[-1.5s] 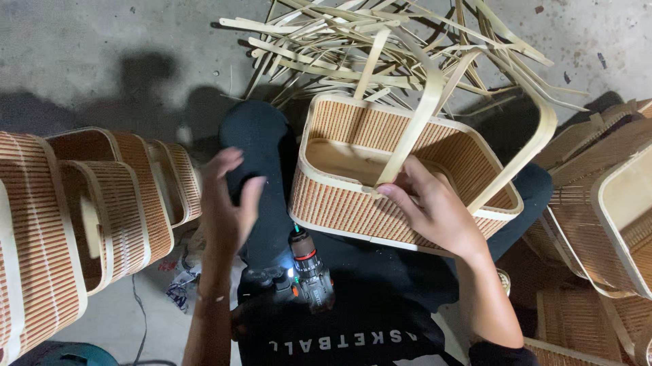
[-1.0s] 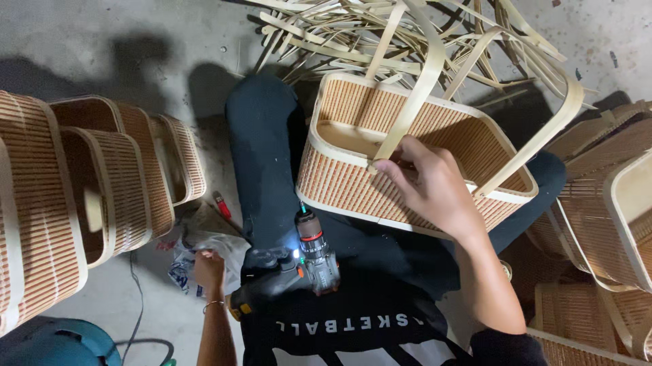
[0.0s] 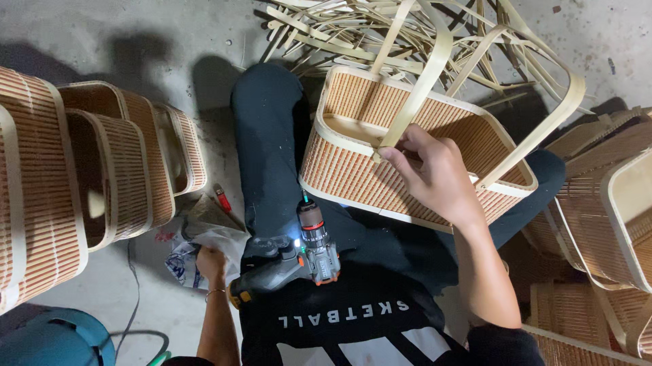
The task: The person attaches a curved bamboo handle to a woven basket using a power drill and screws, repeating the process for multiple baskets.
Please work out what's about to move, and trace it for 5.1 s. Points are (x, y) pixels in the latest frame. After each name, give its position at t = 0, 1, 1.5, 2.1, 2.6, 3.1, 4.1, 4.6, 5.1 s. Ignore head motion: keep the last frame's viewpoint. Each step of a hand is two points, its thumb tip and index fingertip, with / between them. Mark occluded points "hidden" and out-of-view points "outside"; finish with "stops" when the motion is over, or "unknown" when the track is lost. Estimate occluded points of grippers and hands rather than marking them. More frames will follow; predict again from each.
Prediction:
woven basket with bamboo handles: (418, 150) (414, 144) (409, 142) (411, 142) (414, 145) (420, 149) (417, 139) (413, 132) (413, 131)
gray and orange cordless drill: (318, 247) (318, 247) (318, 247) (318, 247) (318, 247) (318, 247) (285, 295) (347, 286) (356, 283)
small metal screw: hidden hidden hidden (262, 203) (283, 189) (286, 190) (345, 199) (365, 175) (366, 174)
left hand: (211, 236)/(211, 241) (192, 254)/(196, 255) (249, 289)/(247, 288) (264, 208)/(260, 202) (282, 181)/(273, 181) (288, 187)/(271, 186) (300, 298)/(268, 246) (365, 303)/(349, 255) (379, 324)/(344, 240)
right hand: (384, 152)/(389, 136) (384, 152)/(389, 140) (384, 147)/(390, 138) (382, 147)/(388, 137) (379, 151)/(382, 142) (376, 152)/(383, 141) (375, 158)/(379, 146) (377, 164)/(379, 154) (377, 168)/(378, 156)

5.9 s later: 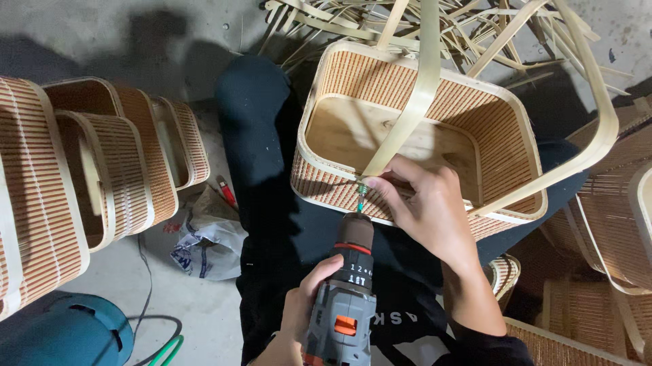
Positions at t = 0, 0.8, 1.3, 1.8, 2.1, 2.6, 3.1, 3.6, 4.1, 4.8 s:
woven basket with bamboo handles: (418, 140) (424, 140) (420, 170) (458, 175) outside (497, 110) (511, 112) (634, 122) outside outside
gray and orange cordless drill: (344, 300) (319, 306) (300, 253) (319, 258) stops
woven basket without handles: (9, 229) (9, 229) (9, 229) (9, 229) (9, 229) (9, 229) (9, 229) (9, 229) (9, 229) outside
left hand: (357, 313)/(333, 261) (314, 281)/(326, 278) (295, 287)/(298, 241) (394, 46)/(411, 33) outside (330, 54)/(344, 43) (366, 146)/(369, 72) (285, 72)/(295, 52) (122, 110)/(85, 75) (63, 173)/(44, 153)
right hand: (372, 183)/(374, 167) (375, 181)/(377, 165) (554, 175)/(567, 169) (631, 55)/(589, 49) outside (617, 179)/(608, 166) (573, 284)/(628, 256) (551, 226)/(572, 237) outside outside

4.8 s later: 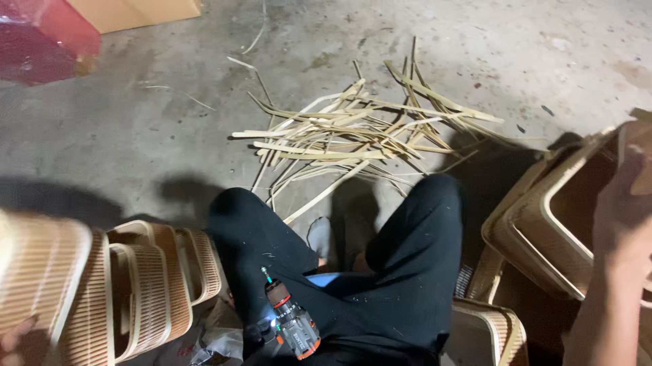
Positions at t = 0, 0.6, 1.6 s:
woven basket without handles: (36, 285) (313, 213) (352, 212)
left hand: (102, 285)/(93, 271) (220, 283)/(231, 265) (231, 340)/(225, 344)
right hand: (632, 171)/(635, 163) (382, 258)/(383, 238) (364, 239)/(379, 211)

